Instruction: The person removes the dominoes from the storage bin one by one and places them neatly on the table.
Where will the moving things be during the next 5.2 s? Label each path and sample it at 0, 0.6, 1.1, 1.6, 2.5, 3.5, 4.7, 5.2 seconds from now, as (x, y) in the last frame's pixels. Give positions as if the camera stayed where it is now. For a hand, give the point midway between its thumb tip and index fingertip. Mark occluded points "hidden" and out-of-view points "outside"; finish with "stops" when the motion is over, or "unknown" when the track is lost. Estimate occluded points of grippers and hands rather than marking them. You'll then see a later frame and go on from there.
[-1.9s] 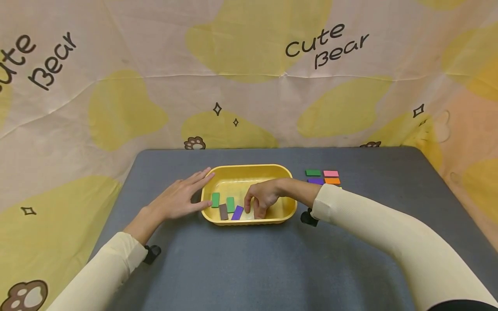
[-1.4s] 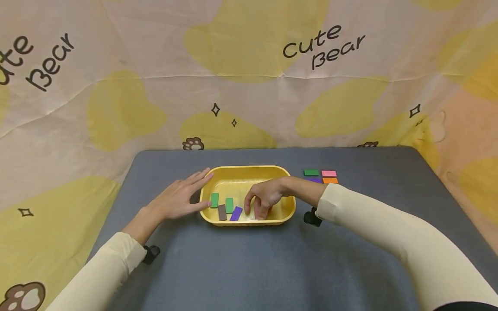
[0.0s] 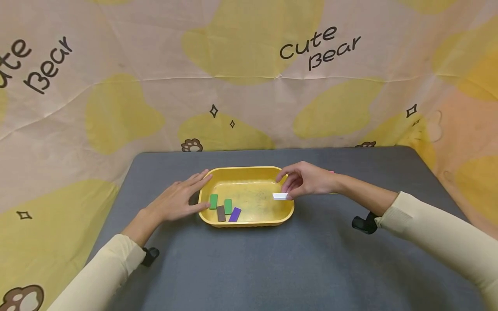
white domino: (280, 196) (300, 194) (314, 197) stops
right hand: (278, 192) (299, 192) (315, 195) (317, 197) (316, 198) (262, 178) (231, 200) (225, 206)

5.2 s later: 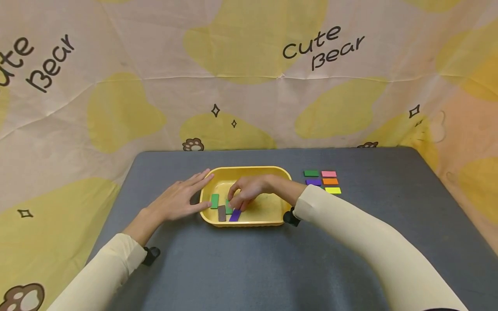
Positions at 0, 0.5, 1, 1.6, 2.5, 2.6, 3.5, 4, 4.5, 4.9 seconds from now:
purple domino: (236, 215) (233, 216) (232, 216) (232, 216) (258, 213) (262, 212) (296, 191) (322, 195) (333, 200) (336, 198)
right hand: (226, 205) (224, 207) (225, 208) (223, 210) (250, 202) (254, 200) (295, 185) (323, 190) (334, 195) (338, 194)

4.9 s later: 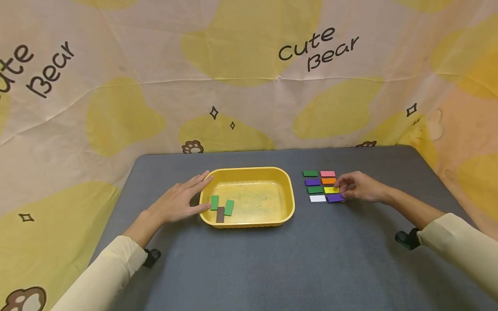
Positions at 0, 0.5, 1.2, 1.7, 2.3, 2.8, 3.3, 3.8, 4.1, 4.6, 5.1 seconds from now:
light green domino: (229, 207) (229, 207) (229, 207) (229, 207) (229, 207) (229, 207) (229, 207) (228, 213) (228, 214) (229, 216) (231, 217)
right hand: (337, 194) (336, 194) (335, 190) (301, 173) (254, 175) (231, 186) (226, 195) (224, 204) (224, 207) stops

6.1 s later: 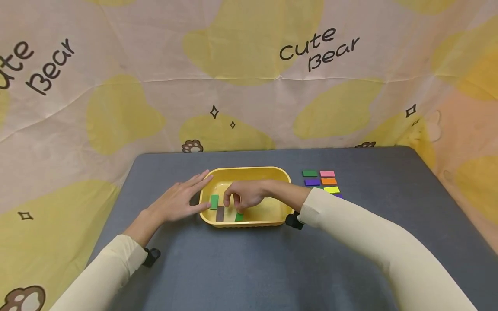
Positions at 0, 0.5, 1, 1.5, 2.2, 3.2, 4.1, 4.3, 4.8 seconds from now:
light green domino: (239, 217) (265, 203) (295, 190) (316, 196) (319, 205) stops
right hand: (231, 209) (258, 195) (291, 183) (314, 188) (320, 198) (322, 203) (314, 184) (298, 173) (263, 169)

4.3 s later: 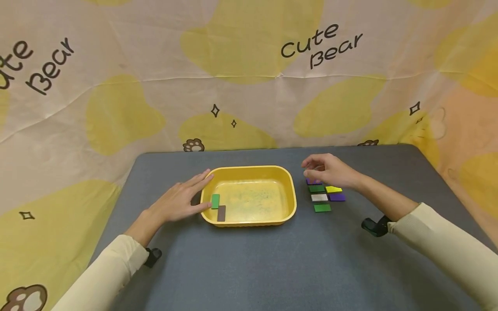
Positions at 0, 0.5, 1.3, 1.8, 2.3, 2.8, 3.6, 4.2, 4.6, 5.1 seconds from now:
brown domino: (222, 213) (222, 213) (222, 213) (222, 213) (222, 213) (222, 215) (223, 216) (229, 216) (230, 212) (248, 203)
right hand: (300, 172) (265, 169) (235, 188) (221, 196) (213, 204) (212, 207) (215, 210) (224, 213) (226, 207) (247, 199)

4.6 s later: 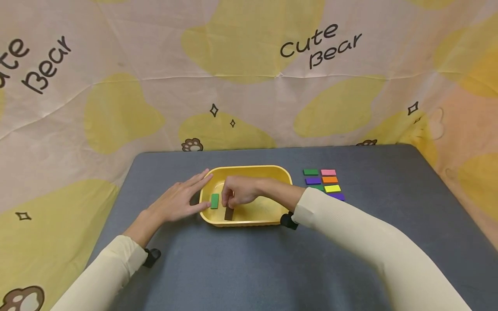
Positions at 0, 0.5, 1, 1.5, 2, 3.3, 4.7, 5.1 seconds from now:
brown domino: (229, 213) (247, 203) (282, 189) (316, 187) (334, 203) (338, 205) hidden hidden
right hand: (225, 207) (247, 199) (285, 186) (319, 185) (338, 200) (342, 202) (253, 171) (233, 179)

